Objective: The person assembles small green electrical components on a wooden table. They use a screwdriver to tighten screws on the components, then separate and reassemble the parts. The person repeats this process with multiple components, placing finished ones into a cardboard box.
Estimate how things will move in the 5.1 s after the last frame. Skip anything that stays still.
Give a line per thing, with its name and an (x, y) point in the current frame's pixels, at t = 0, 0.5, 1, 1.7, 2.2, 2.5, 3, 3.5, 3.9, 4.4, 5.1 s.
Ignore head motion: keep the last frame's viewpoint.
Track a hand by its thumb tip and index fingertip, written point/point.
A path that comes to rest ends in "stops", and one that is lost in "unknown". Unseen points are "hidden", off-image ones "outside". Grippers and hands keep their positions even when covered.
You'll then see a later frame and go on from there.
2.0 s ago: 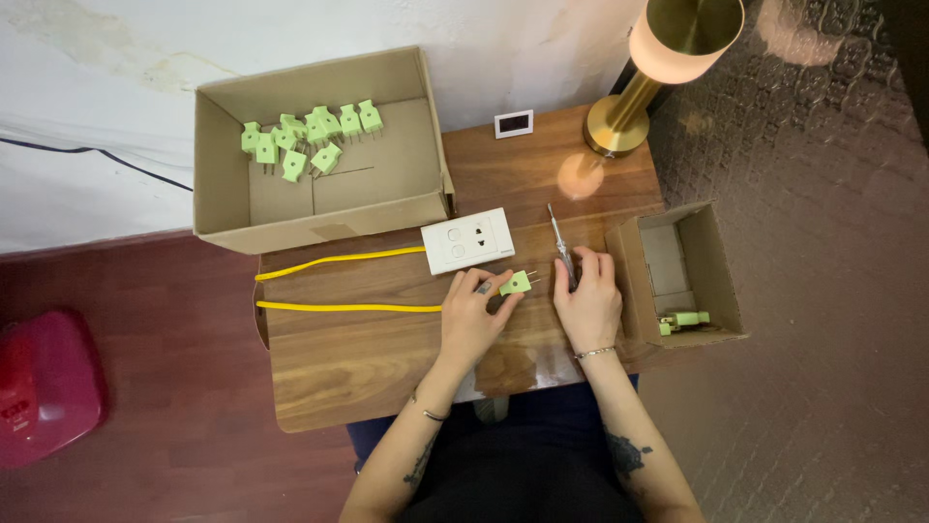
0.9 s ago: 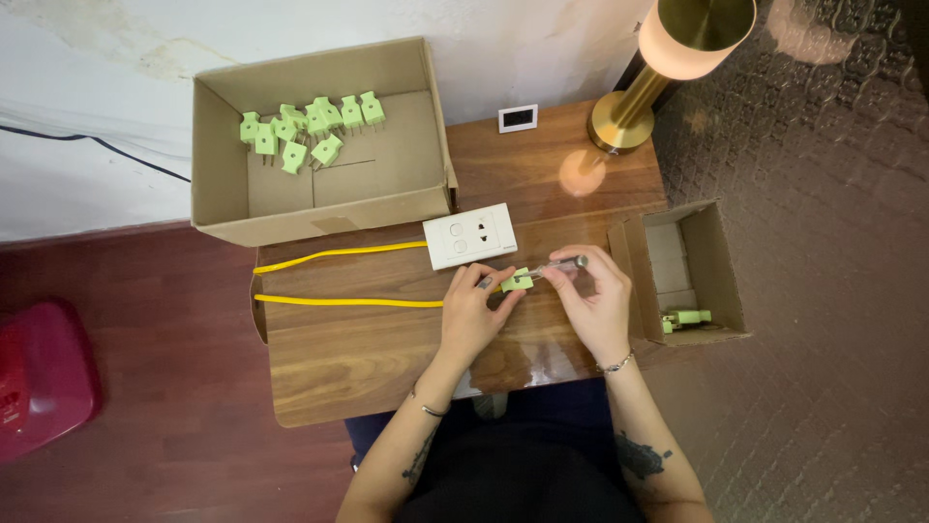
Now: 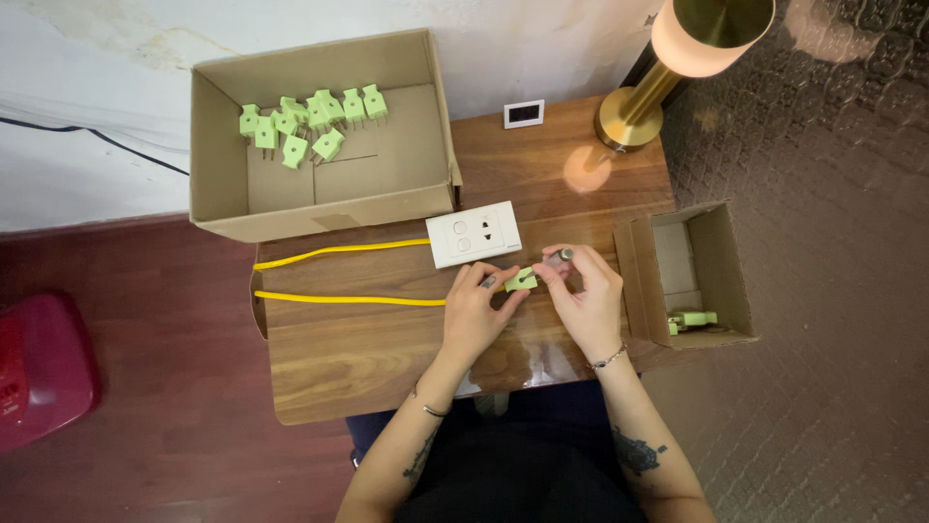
clear-handled tester screwdriver: (553, 261) (547, 259) (535, 260) (538, 269) (545, 260) (540, 263) (535, 265) stops
right hand: (535, 263)/(545, 258) (526, 261)/(540, 259) (518, 266)/(524, 259) (528, 274)/(514, 269) (525, 267)/(542, 247) (516, 269)/(537, 263) (520, 272)/(532, 267) (518, 283)/(521, 259) (532, 267)/(511, 256) (515, 282)/(520, 263) (514, 284)/(520, 251)

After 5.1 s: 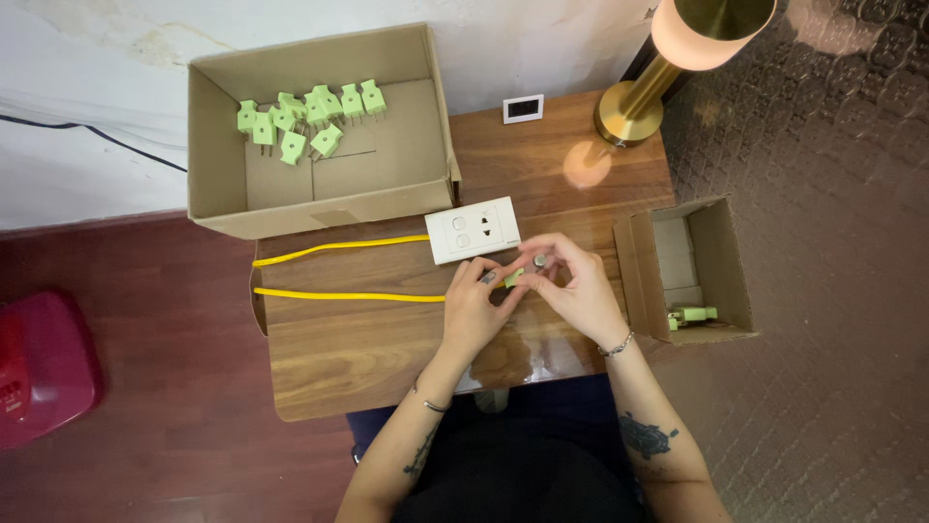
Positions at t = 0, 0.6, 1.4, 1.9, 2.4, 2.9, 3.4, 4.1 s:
right hand: (514, 279)/(520, 246) (518, 268)/(532, 256) (523, 274)/(520, 242) (531, 267)/(512, 258) (512, 284)/(519, 266) (514, 284)/(513, 242) (513, 282)/(516, 268) (514, 282)/(516, 266)

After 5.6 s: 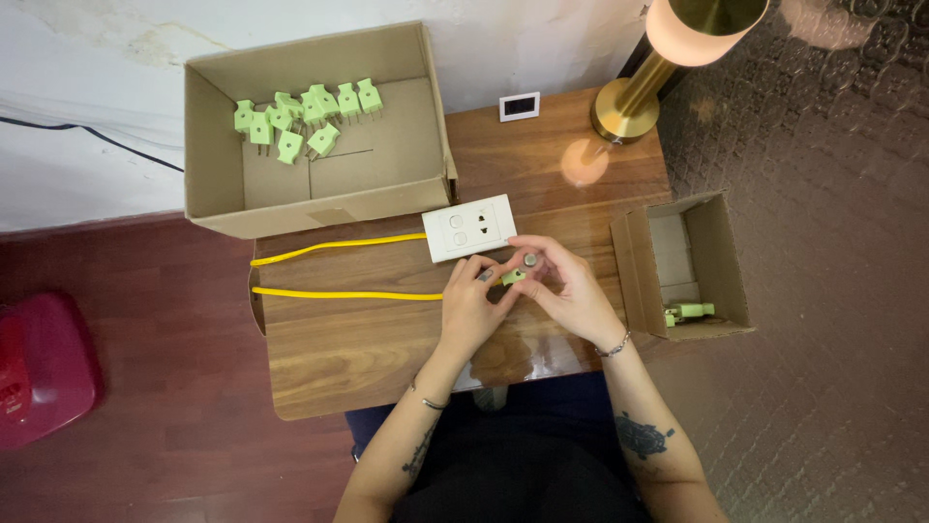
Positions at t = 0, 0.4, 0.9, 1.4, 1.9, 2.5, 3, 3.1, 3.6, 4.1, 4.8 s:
clear-handled tester screwdriver: (528, 263) (526, 269) (525, 262) (526, 269) (530, 271) (527, 265) (533, 270) (533, 270) (527, 260) (531, 259) (560, 245)
right hand: (514, 281)/(513, 238) (509, 280)/(514, 264) (508, 284)/(510, 241) (511, 277)/(514, 265) (504, 290)/(514, 257) (525, 269)/(509, 256) (509, 284)/(520, 265) (510, 280)/(520, 263) (529, 264)/(515, 242) (525, 265)/(521, 248) (561, 250)/(565, 238)

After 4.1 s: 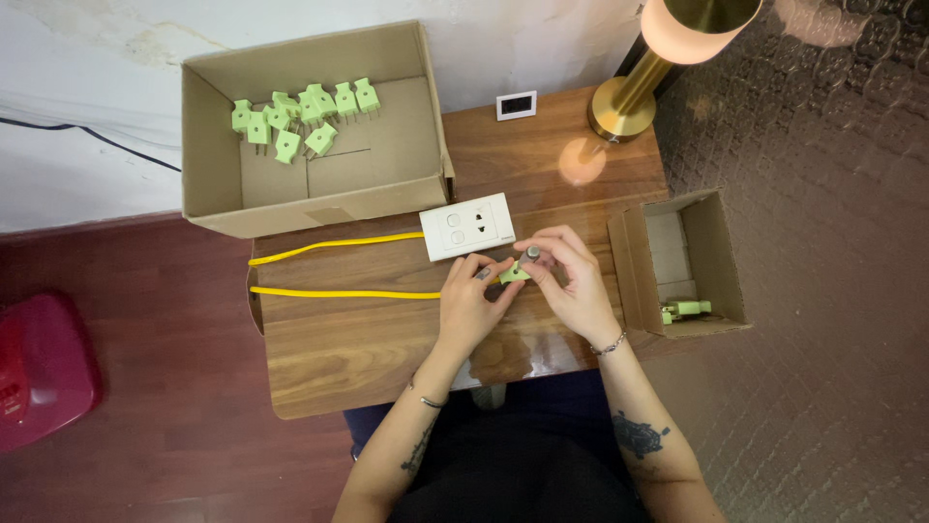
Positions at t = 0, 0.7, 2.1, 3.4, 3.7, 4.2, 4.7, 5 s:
clear-handled tester screwdriver: (528, 257) (557, 243) (563, 220) stops
left hand: (519, 284)/(512, 263) (519, 284)/(511, 262) (519, 287)/(512, 266) (490, 302)/(491, 295) stops
right hand: (522, 263)/(518, 246) (558, 248)/(562, 235) (553, 259)/(543, 252) (515, 298)/(517, 274) (515, 297)/(516, 275) (527, 273)/(532, 249) (539, 262)/(532, 242) (536, 266)/(526, 255)

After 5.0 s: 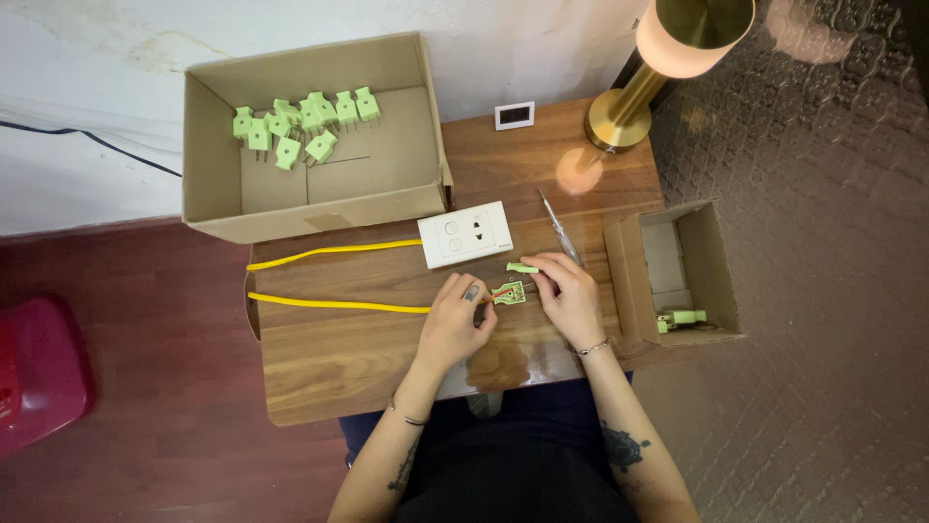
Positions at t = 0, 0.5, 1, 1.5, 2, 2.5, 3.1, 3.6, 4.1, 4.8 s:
right hand: (533, 275)/(523, 263) (531, 272)/(525, 262) (537, 270)/(534, 268) (542, 281)/(537, 277) (535, 286)/(532, 285) (544, 281)/(542, 281) (541, 284)/(538, 281) (531, 302)/(530, 296) (545, 286)/(542, 281) (524, 299)/(523, 286)

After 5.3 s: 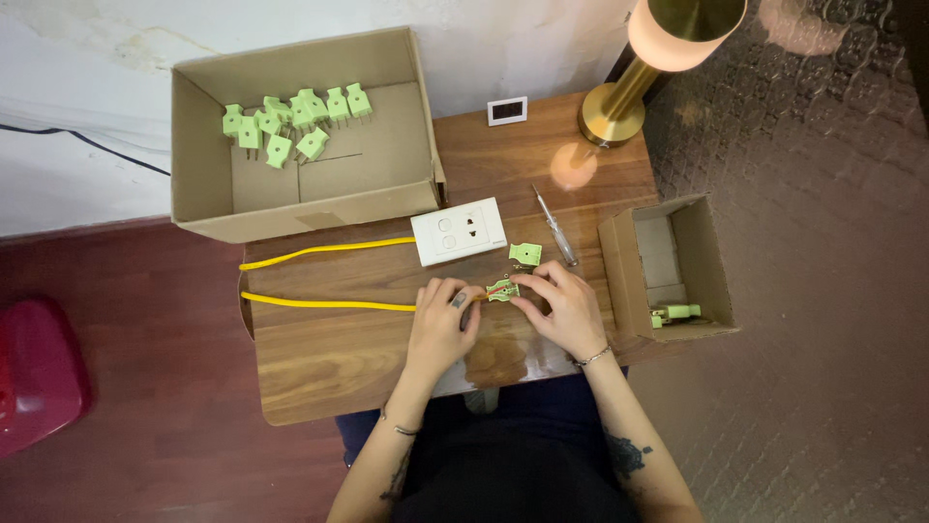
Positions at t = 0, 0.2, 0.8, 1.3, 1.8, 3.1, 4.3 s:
metal plug prong: hidden hidden hidden hidden (510, 274) (525, 275) (524, 293)
left hand: (474, 308)/(482, 298) (471, 305)/(482, 301) (456, 274)/(462, 278) (451, 276)/(458, 276) (504, 305)/(493, 278) (504, 303)/(500, 283) (504, 303)/(500, 283)
right hand: (514, 298)/(513, 279) (514, 299)/(514, 280) (513, 299)/(515, 280) (513, 299)/(514, 280) (516, 300)/(515, 281) (537, 280)/(535, 279) (536, 276)/(532, 271)

